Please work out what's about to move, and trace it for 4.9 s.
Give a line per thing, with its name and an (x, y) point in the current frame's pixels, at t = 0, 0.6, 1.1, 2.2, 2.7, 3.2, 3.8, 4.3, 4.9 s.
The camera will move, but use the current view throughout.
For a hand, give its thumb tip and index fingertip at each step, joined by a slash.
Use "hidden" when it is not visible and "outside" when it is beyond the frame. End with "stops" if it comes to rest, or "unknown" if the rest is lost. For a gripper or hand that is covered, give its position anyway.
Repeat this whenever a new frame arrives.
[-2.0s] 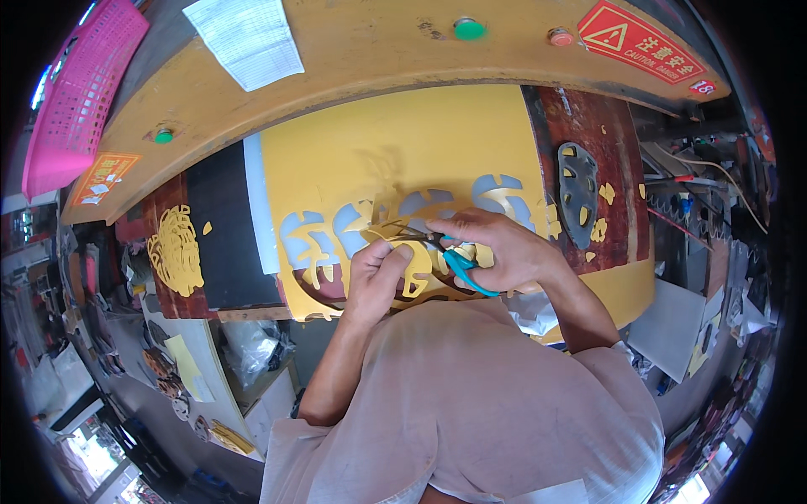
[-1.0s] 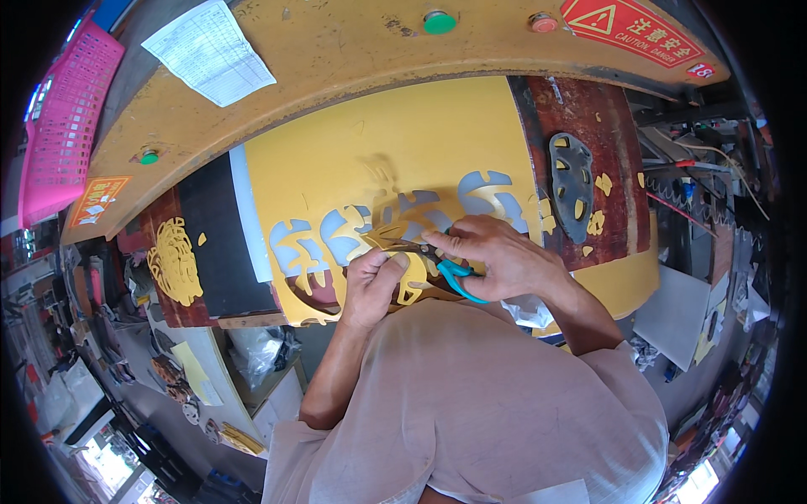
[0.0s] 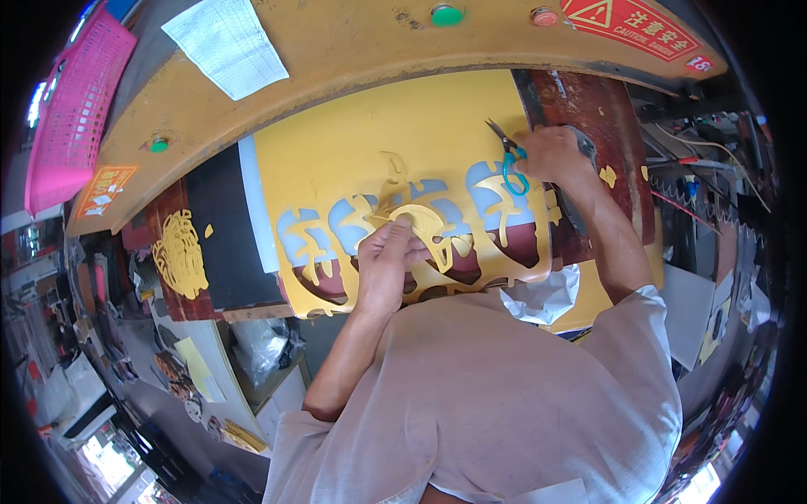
yellow perforated shoe-upper cutout: (419, 227) (389, 229) (394, 250) (371, 227) (301, 228) (276, 261) (298, 277) (295, 264) (186, 251)
left hand: (401, 214)/(426, 221) (368, 224)/(370, 203) (385, 233)/(396, 229) (367, 194)/(377, 206) (266, 183)/(284, 191) (228, 212)/(244, 215) (264, 271)/(288, 267) (274, 258)/(283, 263) (193, 253)/(175, 253)
right hand: (516, 162)/(522, 141) (411, 227)/(405, 217) (396, 246)/(388, 222) (369, 252)/(361, 238) (397, 243)/(414, 201) (294, 262)/(297, 231) (318, 255)/(323, 249) (301, 324)/(302, 318) (343, 297)/(344, 293)

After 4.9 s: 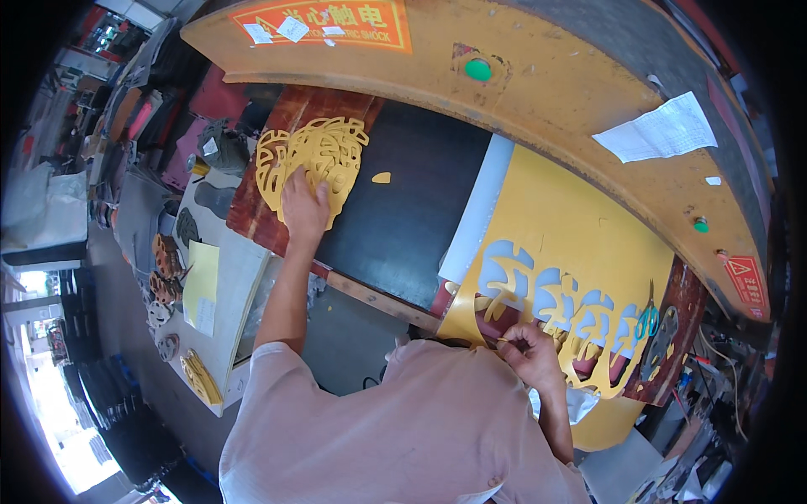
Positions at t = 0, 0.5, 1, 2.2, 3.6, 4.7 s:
large yellow material sheet: (574, 262) (574, 262) (574, 262) (575, 274) (541, 278) (561, 276)
left hand: (330, 180)/(306, 161) (334, 202)/(311, 180) outside (486, 339)/(487, 321) (574, 373)/(590, 352) (457, 288)/(442, 281)
right hand: (501, 345)/(505, 341) (524, 347)/(527, 347) (604, 388)/(606, 381) (699, 293)/(699, 288) (626, 378)/(626, 373) (652, 336)/(663, 318)

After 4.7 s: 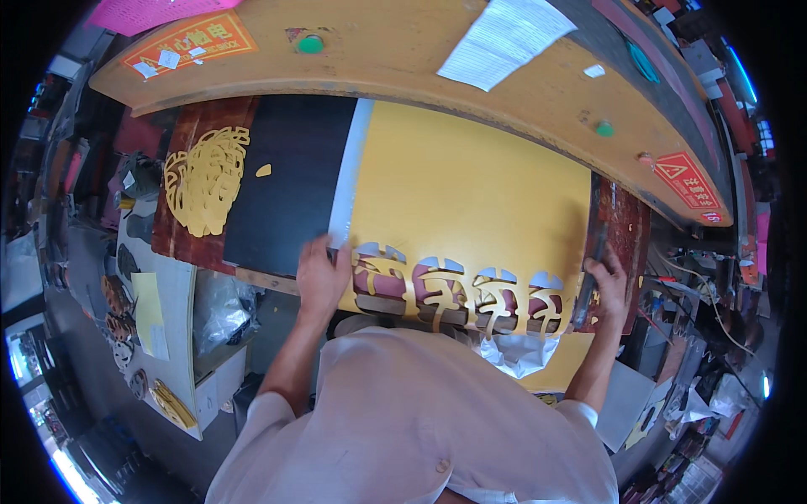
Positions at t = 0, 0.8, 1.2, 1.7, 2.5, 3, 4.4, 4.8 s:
dark metal cutting die: (593, 275) (427, 182) (392, 173) (390, 193) stops
worn dark red sliding cutting board: (419, 205) (419, 205) (419, 205) (422, 221) (431, 165) (410, 143) (411, 208) (411, 208)
pale grey backing sheet: (349, 174) (352, 176) (352, 176) (352, 176) hidden hidden (348, 163) (344, 158)
left hand: (353, 252)/(339, 249) (344, 259)/(342, 271) (329, 261)/(327, 264) (325, 253)/(322, 258) (341, 135)/(338, 140) (343, 137)/(338, 144) (332, 199)/(328, 185) (333, 207)/(328, 196)
right hand: (587, 260)/(598, 240) (405, 209)/(438, 175) (373, 196)/(412, 159) (445, 205)/(461, 195) (571, 154)/(584, 151) (488, 187)/(496, 191) (579, 219)/(587, 228) (575, 231)/(585, 245)

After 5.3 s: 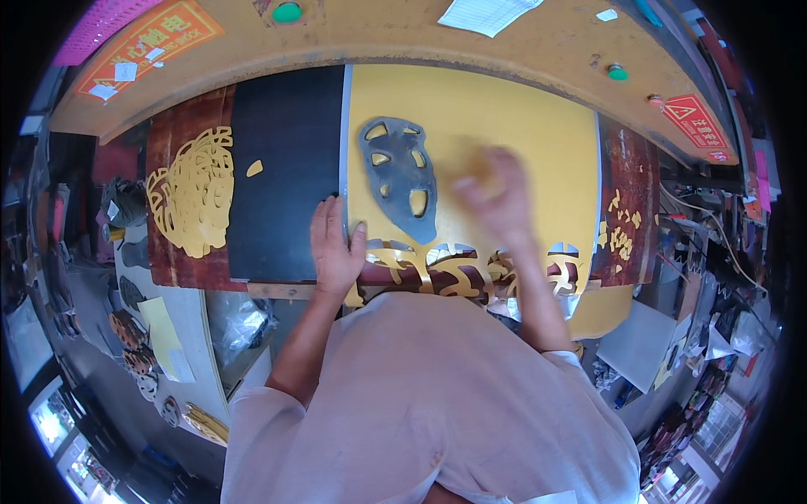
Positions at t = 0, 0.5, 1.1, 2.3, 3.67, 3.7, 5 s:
dark metal cutting die: (400, 176) (446, 159) (466, 169) (483, 165) stops
yellow perforated shoe-upper cutout: hidden (433, 165) (451, 165) (443, 168) (362, 185) (363, 184) (329, 236)
left hand: (355, 225)/(338, 199) (360, 226)/(362, 202) (441, 173)/(434, 164) (457, 201)/(435, 190) (359, 216)/(371, 228) (361, 219)/(372, 230) (317, 252)/(323, 241)
right hand: (464, 187)/(484, 152) (444, 172)/(443, 139) (473, 183)/(466, 147) (484, 174)/(489, 148) (372, 226)/(377, 224) (374, 223)/(379, 226) (342, 235)/(334, 228)

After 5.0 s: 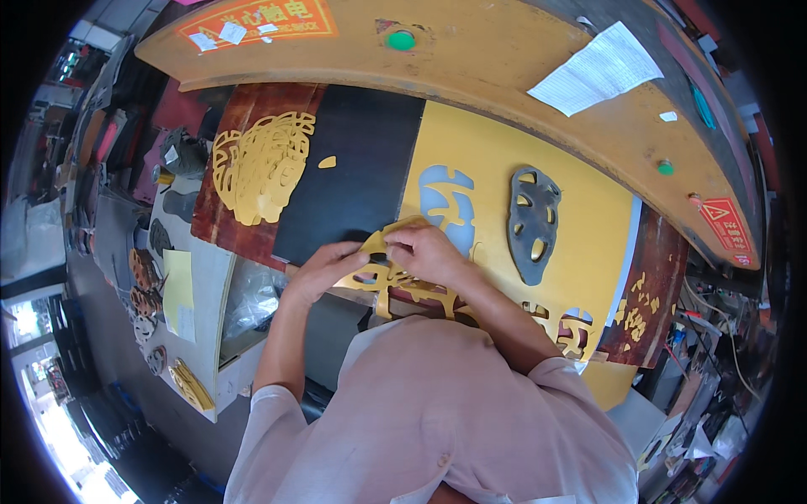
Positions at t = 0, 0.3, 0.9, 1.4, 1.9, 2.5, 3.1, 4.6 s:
yellow perforated shoe-upper cutout: (382, 246) (394, 242) (401, 266) (404, 252) (412, 249) (270, 174) (269, 172) hidden
worn dark red sliding cutting board: (460, 217) (460, 217) (460, 217) (460, 217) (460, 217) (460, 217) (460, 217) (508, 166)
left hand: (366, 257)/(372, 249) (376, 256)/(385, 242) (396, 270)/(408, 263) (393, 243)/(388, 245) (383, 246)/(400, 237) (264, 149)/(241, 134) (477, 272)/(486, 249) (400, 146)/(393, 147)
right hand: (393, 248)/(387, 240) (388, 252)/(387, 250) (416, 263)/(407, 260) (427, 248)/(424, 239) (431, 231)/(427, 219) (493, 242)/(492, 236) (512, 238)/(529, 212) (635, 206)/(649, 201)

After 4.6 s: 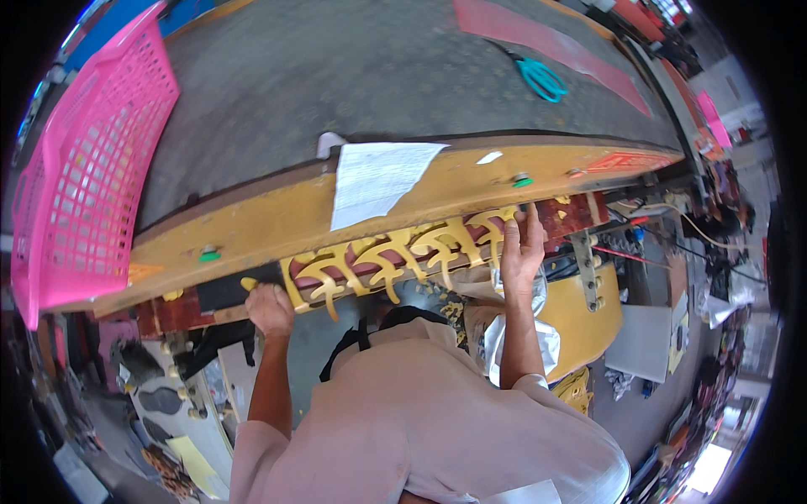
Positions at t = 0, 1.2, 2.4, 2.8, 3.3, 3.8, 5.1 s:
dark metal cutting die: hidden hidden hidden (379, 279) (383, 272) (443, 286) (570, 296)
worn dark red sliding cutting board: (372, 261) (373, 261) (380, 245) (373, 295) (380, 294) stops
left hand: (279, 288)/(276, 291) (281, 297)/(280, 301) (274, 288)/(270, 292) (289, 366)/(290, 368) (392, 332)/(390, 340) (429, 346)/(411, 332) (354, 317)/(354, 305)
right hand: (511, 222)/(525, 204) (454, 246)/(447, 255) (438, 256)/(444, 256) (467, 320)/(470, 310) (384, 314)/(378, 279) (454, 294)/(439, 263) (435, 298)/(430, 293)

